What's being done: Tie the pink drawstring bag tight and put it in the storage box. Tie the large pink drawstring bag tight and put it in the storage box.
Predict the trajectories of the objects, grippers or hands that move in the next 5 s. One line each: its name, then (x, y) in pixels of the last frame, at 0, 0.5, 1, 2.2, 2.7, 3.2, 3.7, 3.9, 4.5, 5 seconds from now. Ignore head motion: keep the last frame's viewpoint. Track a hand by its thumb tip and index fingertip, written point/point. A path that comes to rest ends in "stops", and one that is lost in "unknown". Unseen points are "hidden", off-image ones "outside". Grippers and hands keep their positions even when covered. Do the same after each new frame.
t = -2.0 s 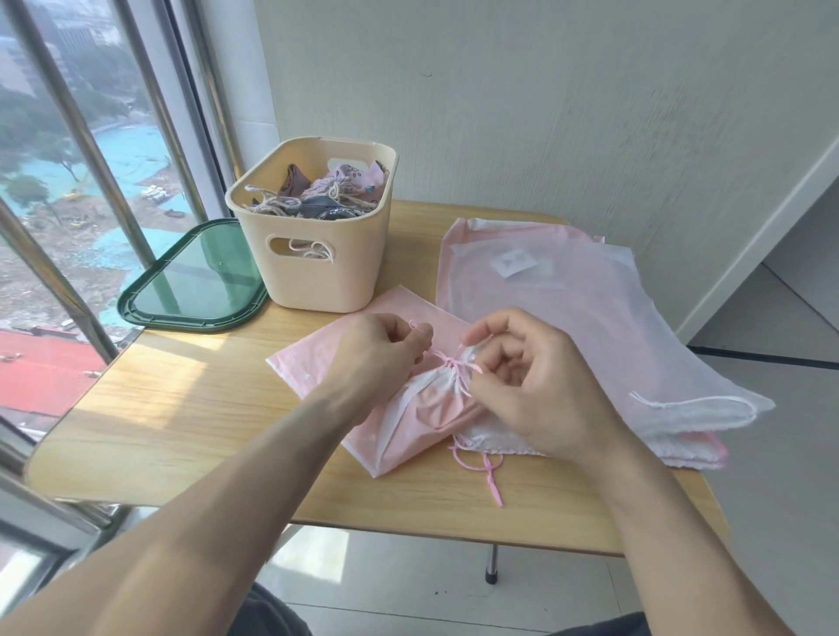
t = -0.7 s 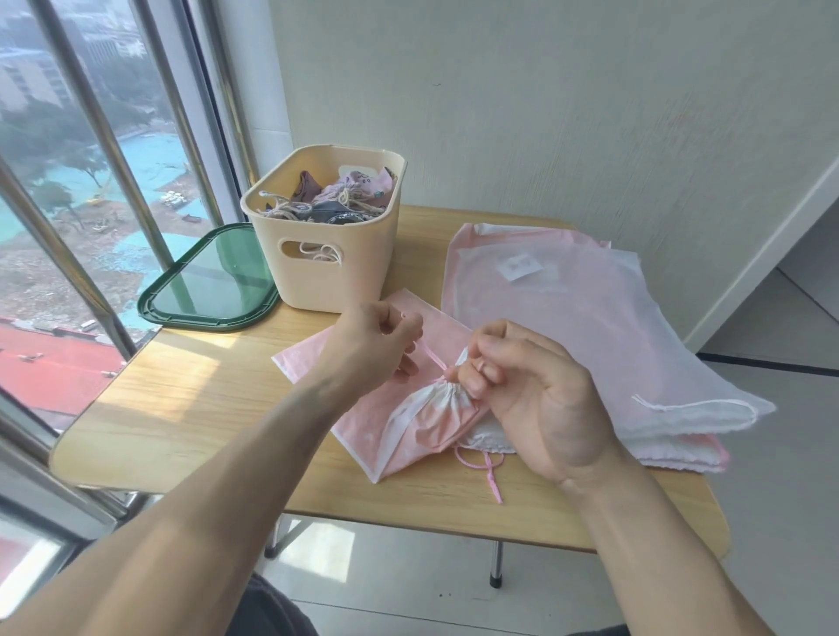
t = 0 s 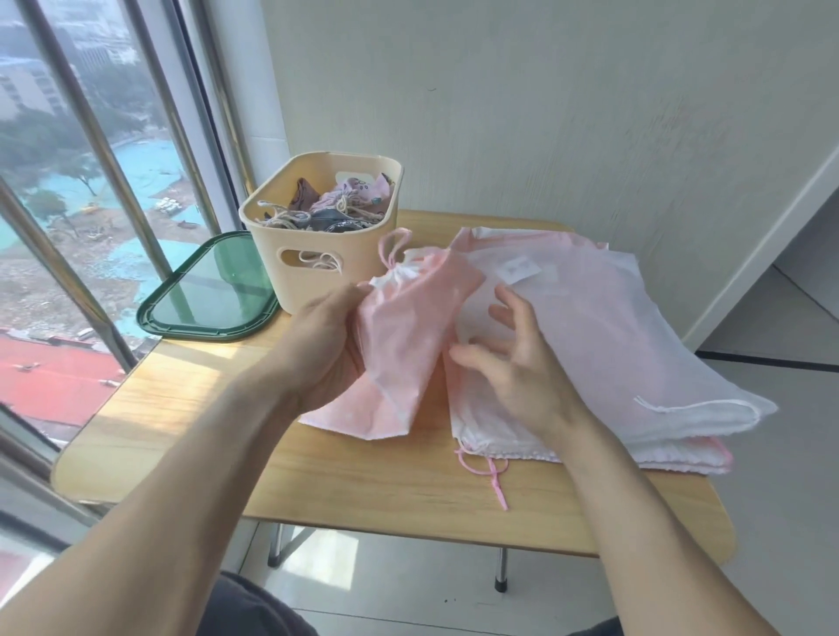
small pink drawstring bag: (396, 341) (398, 328) (398, 348) (341, 172) (348, 220) (345, 231) (338, 208) (345, 203) (334, 198) (334, 198)
left hand: (378, 290)/(410, 292) (350, 320)/(346, 342) (358, 350)/(370, 354) (321, 146)/(297, 96) (329, 199)/(311, 174) (330, 232)/(320, 205) (306, 228)/(299, 229) (317, 223)/(304, 220) (452, 306)/(433, 330) (517, 449)/(498, 387)
right hand: (454, 350)/(492, 286) (428, 365)/(423, 276) (415, 398)/(396, 316) (336, 214)/(353, 223) (363, 227)/(342, 214) (339, 226)/(340, 213) (342, 239)/(342, 199) (358, 188)/(365, 162) (493, 302)/(506, 303) (540, 452)/(529, 389)

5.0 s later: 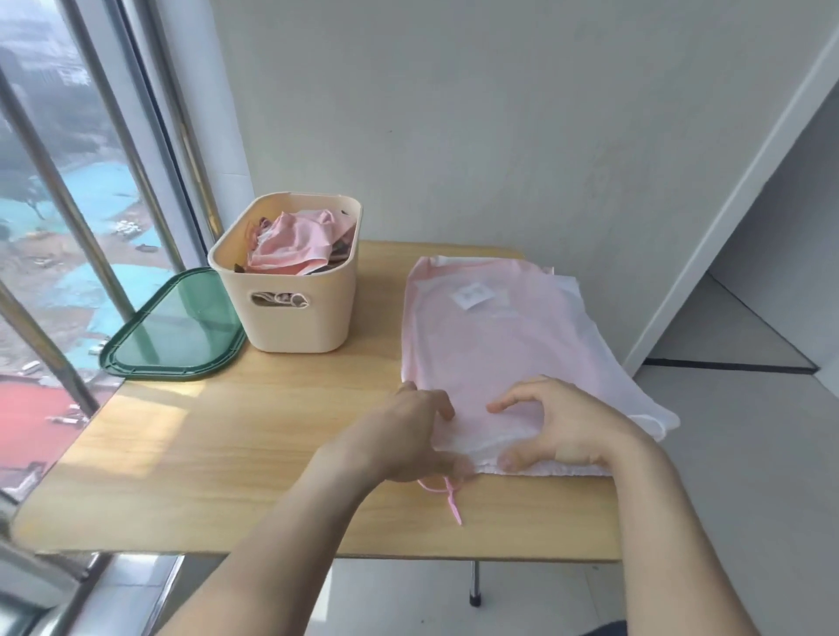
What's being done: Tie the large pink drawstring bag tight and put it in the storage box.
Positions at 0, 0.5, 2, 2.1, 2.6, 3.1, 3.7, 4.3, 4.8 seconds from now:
translucent white drawstring bag: (514, 361) (490, 343) (488, 351) (488, 351) (481, 368) (474, 373) (457, 391) (469, 376) (471, 365)
left hand: (471, 467)/(454, 410) (388, 317)/(388, 343) (319, 311)/(326, 325) (321, 301)/(336, 324) (303, 303)/(311, 335) (360, 331)/(334, 371) (330, 411)/(321, 428) (304, 377)/(293, 401) (461, 289)/(433, 315)
right hand: (492, 467)/(482, 409) (529, 381)/(543, 375) (599, 375)/(628, 419) (601, 363)/(621, 411) (648, 353)/(670, 377) (620, 371)/(634, 401) (556, 429)/(571, 460) (627, 405)/(635, 423) (553, 334)/(541, 359)

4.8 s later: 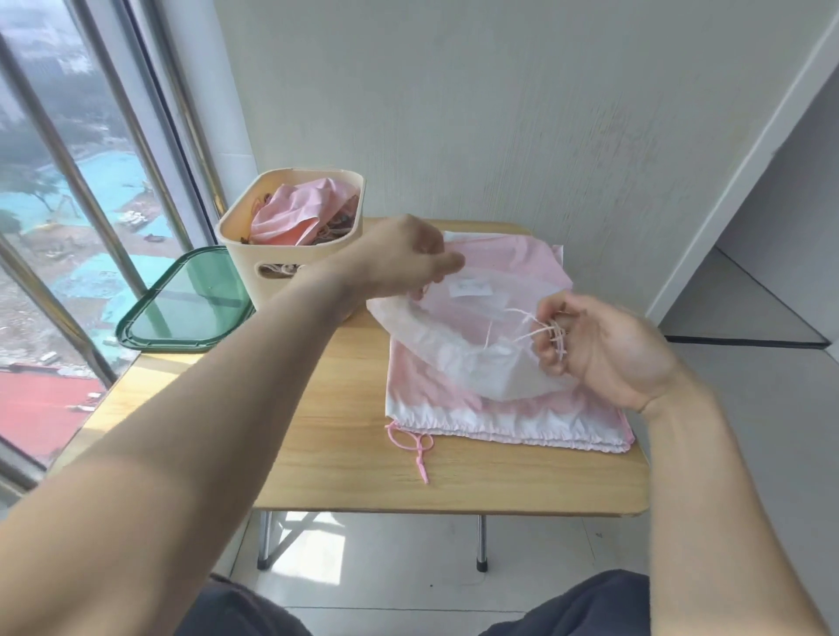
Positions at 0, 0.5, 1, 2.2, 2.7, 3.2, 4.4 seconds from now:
translucent white drawstring bag: (475, 330) (475, 325) (472, 331) (483, 317) (483, 328) (474, 338) (495, 322)
left hand: (463, 254)/(436, 281) (425, 292)/(432, 290) (410, 249)/(388, 269) (369, 316)/(392, 327) (350, 312)/(358, 305) (374, 298)/(369, 300) (474, 319)/(479, 351)
right hand: (554, 297)/(542, 320) (505, 319)/(501, 318) (499, 318)/(512, 343) (510, 294)/(484, 300) (553, 329)/(558, 333) (531, 327)/(543, 340) (455, 356)/(484, 375)

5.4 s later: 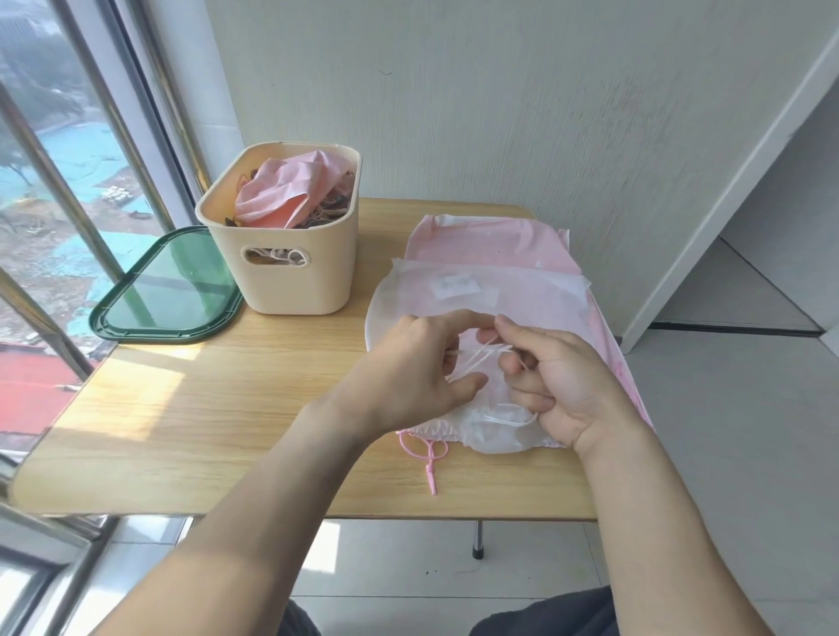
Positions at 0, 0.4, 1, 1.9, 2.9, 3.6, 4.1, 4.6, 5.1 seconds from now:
translucent white drawstring bag: (482, 321) (483, 326) (483, 331) (492, 334) (488, 336) (497, 337) (498, 333) (497, 338) (480, 333)
left hand: (483, 370)/(498, 321) (480, 354)/(495, 339) (482, 344)/(477, 376) (463, 346)/(458, 372) (440, 337)/(416, 361) (492, 377)/(480, 354) (497, 396)/(492, 400) (474, 364)/(462, 390) (447, 337)/(438, 375)
right hand: (499, 319)/(484, 339) (513, 326)/(493, 341) (502, 311)/(505, 328) (649, 277)/(645, 286) (507, 338)/(499, 353) (570, 318)/(563, 343) (515, 393)/(517, 379) (542, 360)/(562, 383) (534, 385)/(560, 400)

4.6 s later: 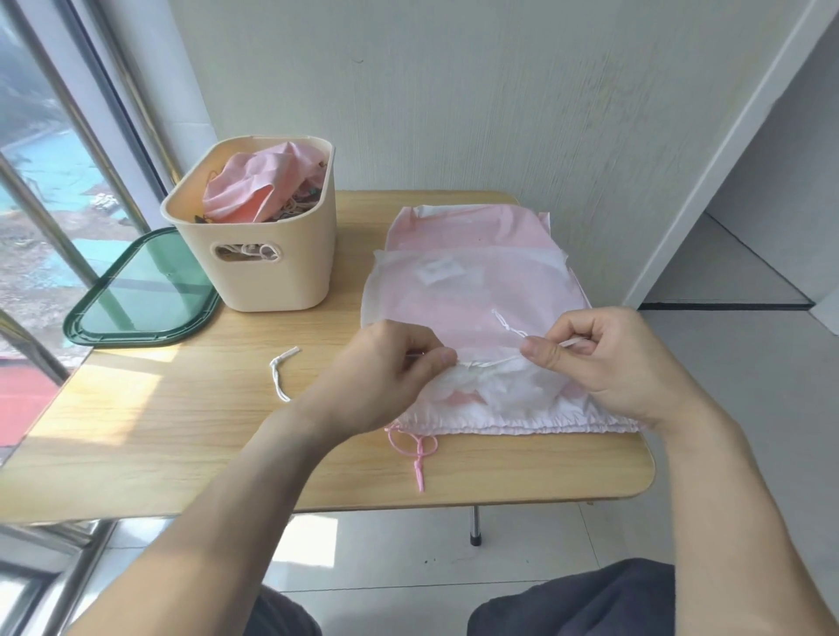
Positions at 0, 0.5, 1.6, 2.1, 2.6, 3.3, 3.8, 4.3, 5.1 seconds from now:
translucent white drawstring bag: (472, 323) (456, 319) (453, 314) (460, 315) (453, 316) (456, 312) (458, 317) (467, 312) (467, 303)
left hand: (450, 351)/(440, 377) (422, 325)/(414, 363) (484, 384)/(470, 409) (475, 361)/(470, 396) (466, 360)/(450, 389) (453, 354)/(456, 379) (447, 323)/(451, 350) (464, 350)/(435, 351) (448, 336)/(435, 340)
right hand: (517, 342)/(540, 365) (513, 369)/(540, 382) (468, 328)/(479, 356) (479, 389)/(474, 367) (460, 389)/(471, 375) (460, 341)/(471, 349) (471, 341)/(482, 342) (441, 382)/(451, 371) (438, 353)/(436, 358)

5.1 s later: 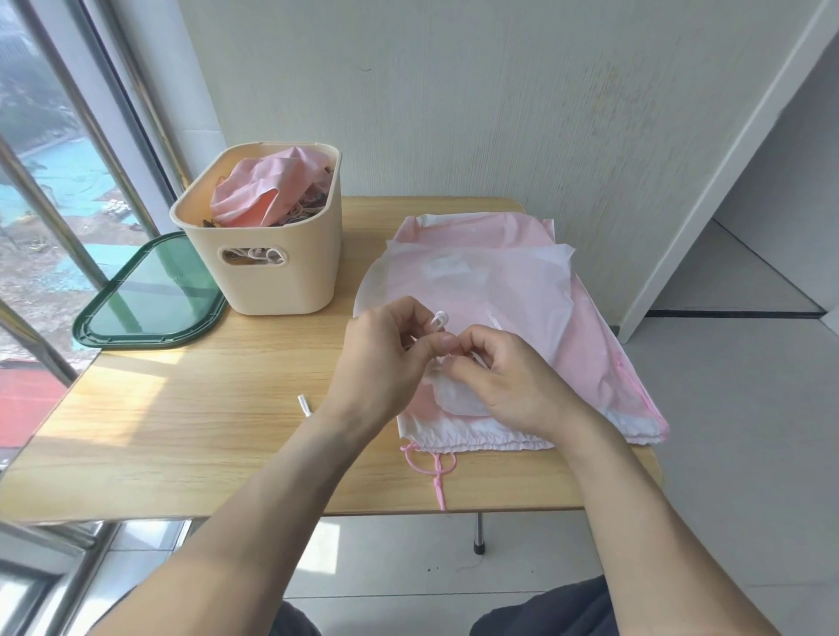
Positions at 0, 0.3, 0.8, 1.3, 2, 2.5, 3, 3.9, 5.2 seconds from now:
translucent white drawstring bag: (472, 308) (469, 307) (465, 301) (459, 300) (457, 301) (459, 307) (467, 308) (460, 311) (474, 329)
left hand: (452, 341)/(439, 344) (450, 331)/(430, 349) (434, 319)/(418, 341) (438, 320)/(416, 340) (441, 323)/(421, 348) (436, 320)/(417, 345) (429, 327)/(413, 352) (428, 335)/(412, 362) (405, 301)/(404, 325)
right hand: (442, 357)/(440, 363) (443, 362)/(453, 367) (422, 359)/(431, 341) (428, 362)/(433, 356) (436, 367)/(434, 363) (456, 378)/(454, 384) (431, 423)/(445, 430) (395, 417)/(420, 387) (441, 467)/(515, 476)

